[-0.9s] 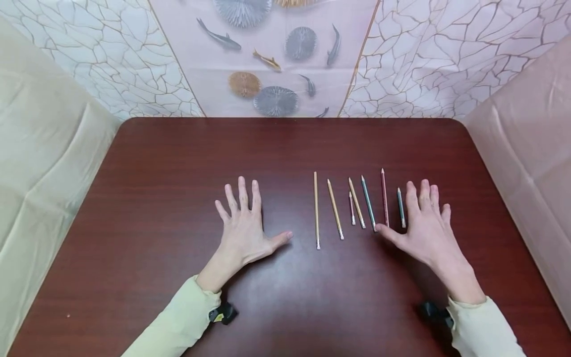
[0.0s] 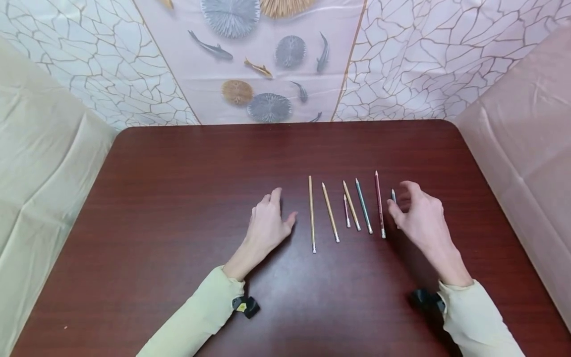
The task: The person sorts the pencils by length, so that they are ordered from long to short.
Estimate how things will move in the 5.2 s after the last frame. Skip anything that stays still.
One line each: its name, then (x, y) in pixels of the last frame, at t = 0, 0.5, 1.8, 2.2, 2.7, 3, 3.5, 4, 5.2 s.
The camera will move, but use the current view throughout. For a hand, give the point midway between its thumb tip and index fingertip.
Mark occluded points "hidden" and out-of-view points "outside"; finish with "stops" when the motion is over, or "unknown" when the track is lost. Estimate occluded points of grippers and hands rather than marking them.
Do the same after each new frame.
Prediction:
long unsharpened yellow pencil: (312, 214) (312, 214) (312, 214) (312, 214) (311, 213) (309, 213) (306, 213) (298, 211) (275, 212)
long red pencil: (380, 203) (380, 203) (380, 203) (380, 203) (379, 205) (378, 205) (377, 201) (367, 199) (320, 201)
left hand: (293, 202) (309, 204) (318, 206) (318, 208) (317, 212) (317, 212) (313, 208) (305, 206) (281, 206)
right hand: (399, 193) (391, 196) (386, 199) (385, 201) (384, 206) (384, 207) (381, 204) (372, 201) (326, 204)

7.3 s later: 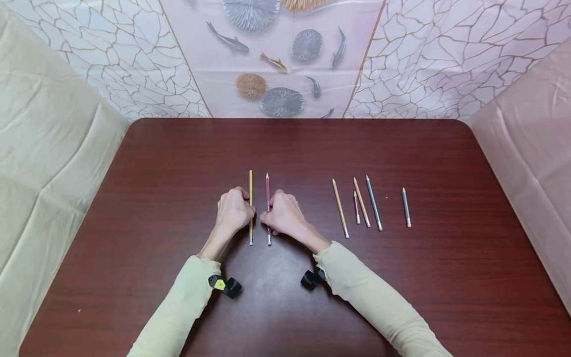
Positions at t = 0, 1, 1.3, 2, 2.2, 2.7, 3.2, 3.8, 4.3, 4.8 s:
long unsharpened yellow pencil: (251, 207) (252, 206) (252, 206) (254, 206) (254, 206) (255, 208) (263, 205) stops
left hand: (256, 202) (258, 201) (258, 201) (259, 201) (259, 201) (260, 200) (258, 198) (261, 192) (285, 193) (301, 195)
right hand: (273, 210) (269, 210) (268, 210) (268, 209) (267, 209) (268, 210) (268, 213) (279, 208) (306, 199) (352, 195)

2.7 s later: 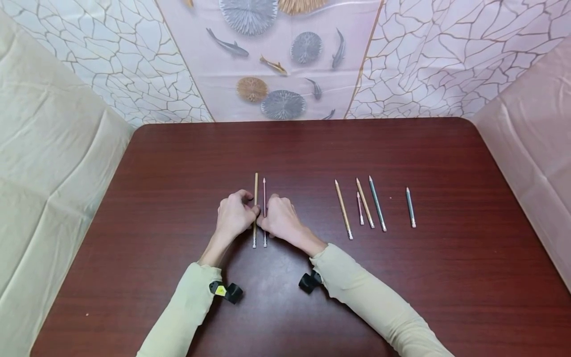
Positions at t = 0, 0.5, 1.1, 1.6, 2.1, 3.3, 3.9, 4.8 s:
left hand: (262, 202) (260, 201) (263, 194) (287, 195) (303, 197) (339, 201) (350, 203) (352, 203)
right hand: (270, 212) (270, 215) (281, 210) (307, 201) (354, 196) (390, 193) (393, 195) (389, 200)

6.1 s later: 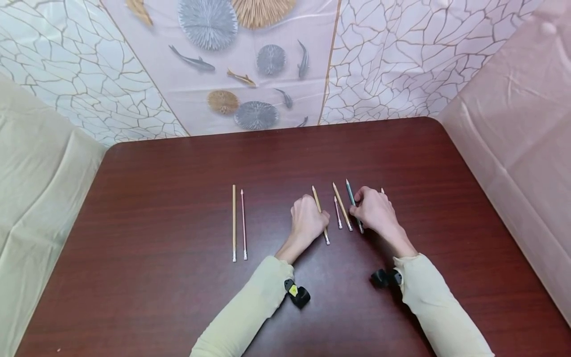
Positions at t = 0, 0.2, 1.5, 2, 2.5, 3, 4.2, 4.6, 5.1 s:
medium yellow pencil: (320, 214) (320, 214) (310, 216) (300, 217) (288, 219) (275, 221) (254, 222) stops
long teal pencil: (354, 205) (355, 206) (345, 206) (332, 210) (322, 212) (309, 215) (292, 218) (289, 220) (286, 221)
left hand: (326, 212) (326, 211) (315, 211) (305, 211) (293, 212) (280, 213) (261, 220) stops
right hand: (361, 205) (361, 205) (351, 205) (339, 209) (328, 210) (315, 214) (299, 216) (296, 217) (292, 218)

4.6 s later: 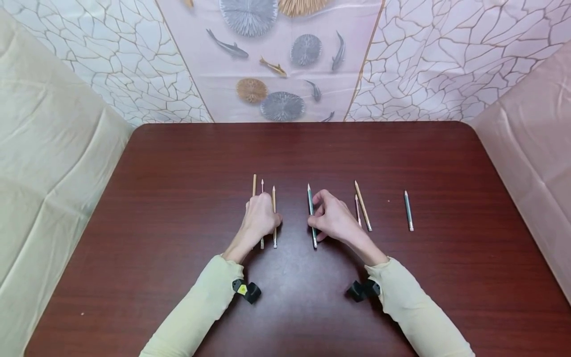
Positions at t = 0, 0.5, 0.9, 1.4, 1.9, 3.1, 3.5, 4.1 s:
long teal pencil: (311, 215) (308, 216) (300, 218) (293, 219) (290, 218) stops
left hand: (280, 214) (279, 213) (279, 214) (279, 213) (279, 213) (279, 214) (279, 215) (294, 211)
right hand: (318, 213) (314, 214) (306, 216) (298, 218) (296, 218) (291, 217) (292, 217) (309, 220)

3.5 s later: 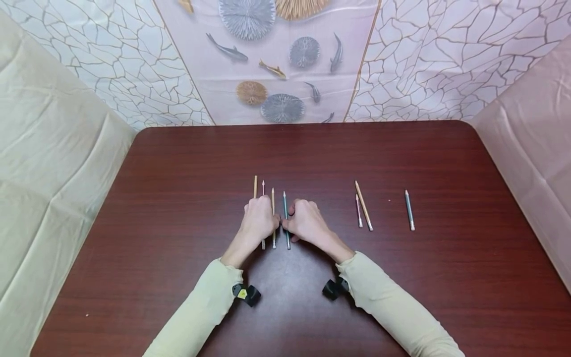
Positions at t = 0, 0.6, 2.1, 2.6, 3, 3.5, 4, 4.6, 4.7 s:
shorter yellow pencil: (363, 205) (363, 205) (363, 205) (363, 205) (363, 205) (363, 205) (363, 205) (379, 182) (380, 182)
left hand: (279, 215) (294, 211) (373, 205) (375, 207) (374, 204) (373, 202) (373, 204) (373, 209) (374, 209)
right hand: (292, 217) (310, 220) (397, 201) (410, 203) (419, 203) stops

